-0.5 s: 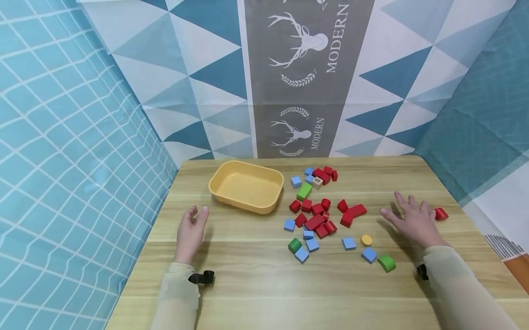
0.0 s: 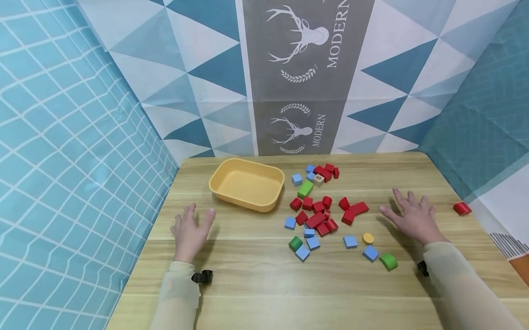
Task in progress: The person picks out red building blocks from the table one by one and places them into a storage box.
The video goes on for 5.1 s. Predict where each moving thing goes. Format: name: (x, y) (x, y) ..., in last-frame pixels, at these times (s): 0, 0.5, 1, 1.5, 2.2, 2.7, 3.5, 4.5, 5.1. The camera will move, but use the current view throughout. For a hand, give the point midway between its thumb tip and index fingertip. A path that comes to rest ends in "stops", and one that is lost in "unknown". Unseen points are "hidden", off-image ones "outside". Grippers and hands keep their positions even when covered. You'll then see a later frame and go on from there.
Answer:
yellow plastic storage box: (246, 184) (246, 184) (247, 184) (248, 191) (249, 220) (254, 221) (261, 224) stops
long red rectangular block: (316, 220) (316, 220) (316, 220) (316, 220) (316, 220) (316, 220) (313, 223) (314, 211) (261, 244)
left hand: (196, 208) (202, 209) (218, 192) (221, 195) (220, 208) (226, 210) (233, 214) stops

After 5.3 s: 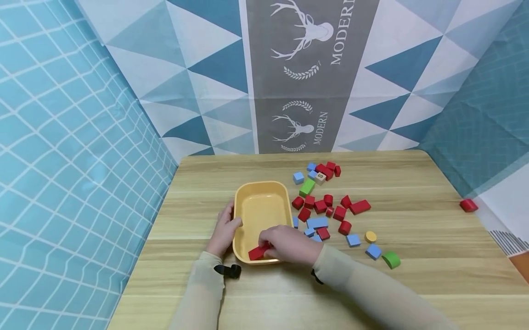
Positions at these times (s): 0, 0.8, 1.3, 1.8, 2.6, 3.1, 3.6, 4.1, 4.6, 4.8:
right hand: (257, 256) (252, 252) (302, 214) (329, 213) (323, 217) (319, 216) (323, 214) (332, 218) (322, 218) (317, 217)

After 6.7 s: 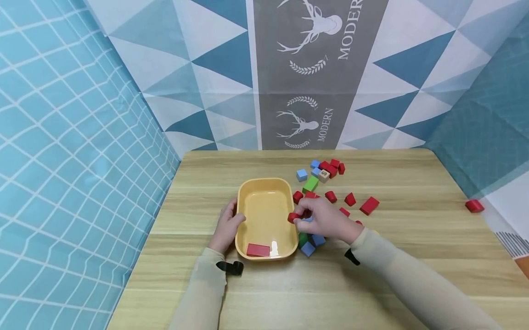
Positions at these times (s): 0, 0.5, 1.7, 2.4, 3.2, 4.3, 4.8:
red cylinder block: (293, 217) (284, 236) (276, 250) stops
red cube block: (320, 202) (320, 202) (319, 201) (319, 194) (277, 223) (281, 227) (281, 227)
right hand: (292, 225) (279, 239) (314, 203) (311, 198) (272, 229) (283, 200) (289, 195)

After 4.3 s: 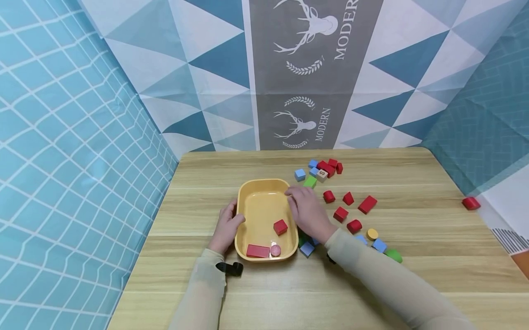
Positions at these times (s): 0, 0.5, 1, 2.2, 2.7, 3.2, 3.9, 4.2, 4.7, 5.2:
red cube block: hidden hidden hidden (308, 196) (265, 226) stops
right hand: (282, 200) (287, 195) (289, 202) (299, 198) (258, 228) (259, 229) (258, 229) (257, 225) (265, 210) (285, 196)

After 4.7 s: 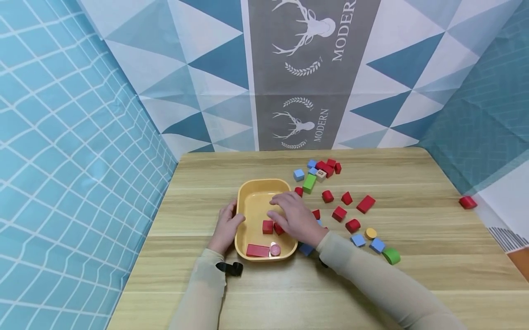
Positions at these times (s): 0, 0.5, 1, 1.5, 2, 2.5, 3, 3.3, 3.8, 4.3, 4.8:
red cylinder block: (298, 192) (298, 192) (298, 192) (297, 193) (300, 199) (282, 185) (279, 211) (282, 214) stops
red triangular block: (346, 198) (346, 198) (346, 198) (346, 198) (346, 198) (346, 198) (346, 198) (347, 198) (347, 198) (315, 180) (278, 208)
right hand: (265, 210) (284, 196) (302, 187) (290, 198) (295, 203) (275, 192) (269, 214) (300, 182) (342, 196) (308, 187) (270, 210)

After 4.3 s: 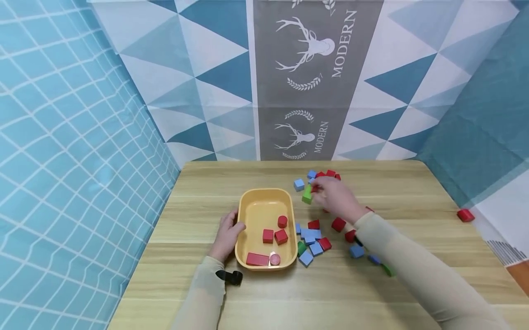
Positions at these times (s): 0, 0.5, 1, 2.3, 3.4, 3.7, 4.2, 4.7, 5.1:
red triangular block: (315, 189) (279, 215) (277, 214) (279, 209) stops
small red block: (338, 177) (338, 177) (338, 177) (338, 180) (268, 210) (272, 214) stops
right hand: (308, 195) (270, 217) (271, 214) (335, 185) (262, 211) (263, 217) (288, 177) (318, 171) (320, 175)

